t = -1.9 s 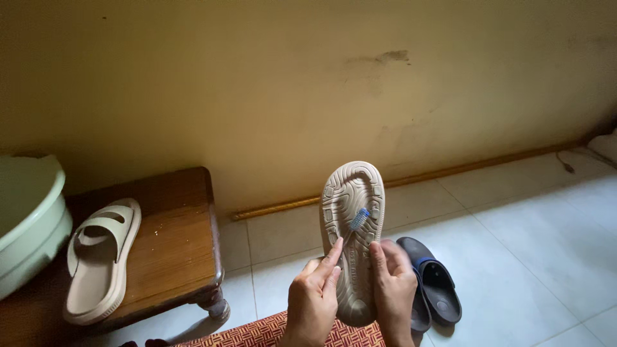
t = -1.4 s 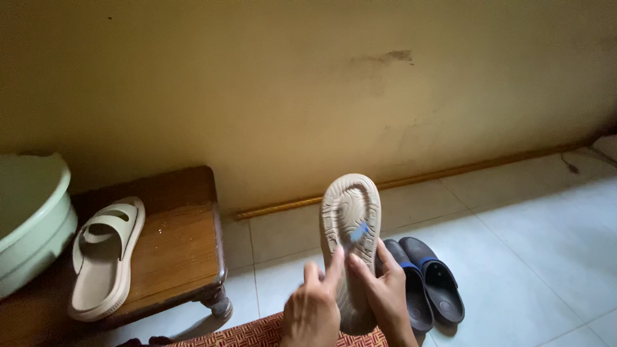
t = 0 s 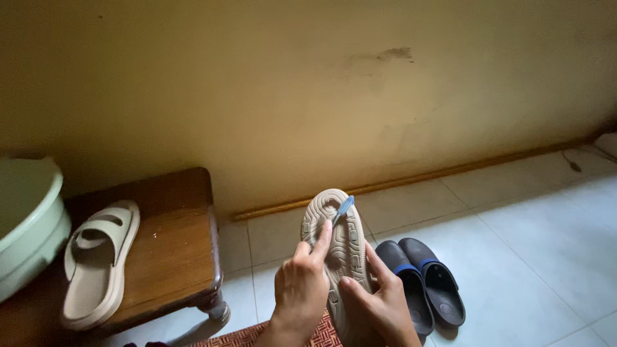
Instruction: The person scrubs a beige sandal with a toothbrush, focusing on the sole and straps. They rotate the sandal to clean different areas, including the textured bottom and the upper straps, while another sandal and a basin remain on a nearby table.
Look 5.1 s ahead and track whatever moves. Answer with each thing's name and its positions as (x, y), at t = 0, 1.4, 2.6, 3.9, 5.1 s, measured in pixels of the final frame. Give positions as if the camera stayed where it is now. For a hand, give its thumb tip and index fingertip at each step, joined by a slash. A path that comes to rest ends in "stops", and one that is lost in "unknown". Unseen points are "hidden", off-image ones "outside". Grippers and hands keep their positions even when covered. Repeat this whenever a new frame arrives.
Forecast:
toothbrush with blue bristles: (330, 225) (337, 230) (326, 222) (315, 222) (309, 241)
left hand: (314, 261)/(326, 225) (324, 264)/(332, 227) (315, 254)/(319, 217) (302, 258)/(309, 219) (298, 276)/(305, 232)

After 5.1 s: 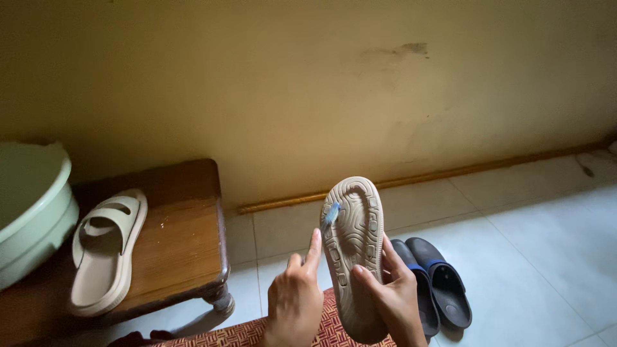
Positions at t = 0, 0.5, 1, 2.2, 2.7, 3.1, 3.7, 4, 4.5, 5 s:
toothbrush with blue bristles: (319, 235) (314, 223) (312, 215) (328, 244) (327, 237) (332, 244) (327, 241) (327, 243) (320, 227) (315, 218)
left hand: (306, 270)/(315, 226) (300, 260)/(307, 221) (302, 258)/(310, 214) (317, 274)/(327, 236) (314, 275)/(324, 235) (315, 276)/(330, 238) (309, 275)/(326, 235) (309, 276)/(326, 240) (302, 263)/(318, 223) (301, 255)/(314, 217)
right hand: (356, 268)/(374, 229) (350, 271)/(370, 230) (348, 269)/(373, 225) (362, 257)/(393, 224) (362, 258)/(390, 227) (368, 256)/(394, 225) (369, 257)/(390, 230) (367, 259)/(390, 228) (368, 261)/(391, 228) (359, 268)/(383, 229)

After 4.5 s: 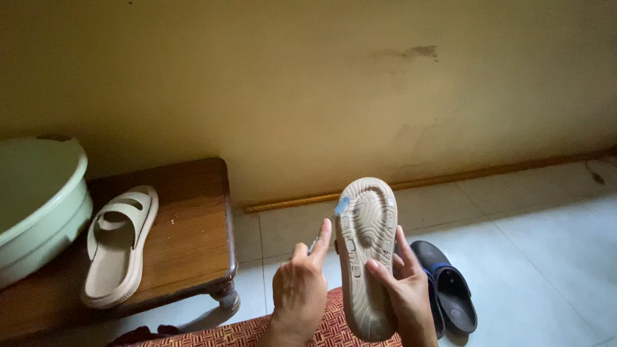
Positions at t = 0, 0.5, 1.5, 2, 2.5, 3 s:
beige sandal: (368, 258) (361, 261) (350, 261) (344, 260) (348, 255) (352, 253)
toothbrush with blue bristles: (326, 227) (321, 219) (320, 223) (323, 223) (335, 220) (343, 229)
left hand: (307, 263)/(324, 224) (307, 255)/(320, 218) (307, 261)/(320, 215) (312, 261)/(321, 222) (331, 260)/(335, 217) (336, 268)/(344, 226)
right hand: (373, 262)/(396, 230) (364, 270)/(389, 231) (353, 278)/(377, 232) (347, 276)/(371, 230) (349, 269)/(375, 224) (353, 266)/(378, 222)

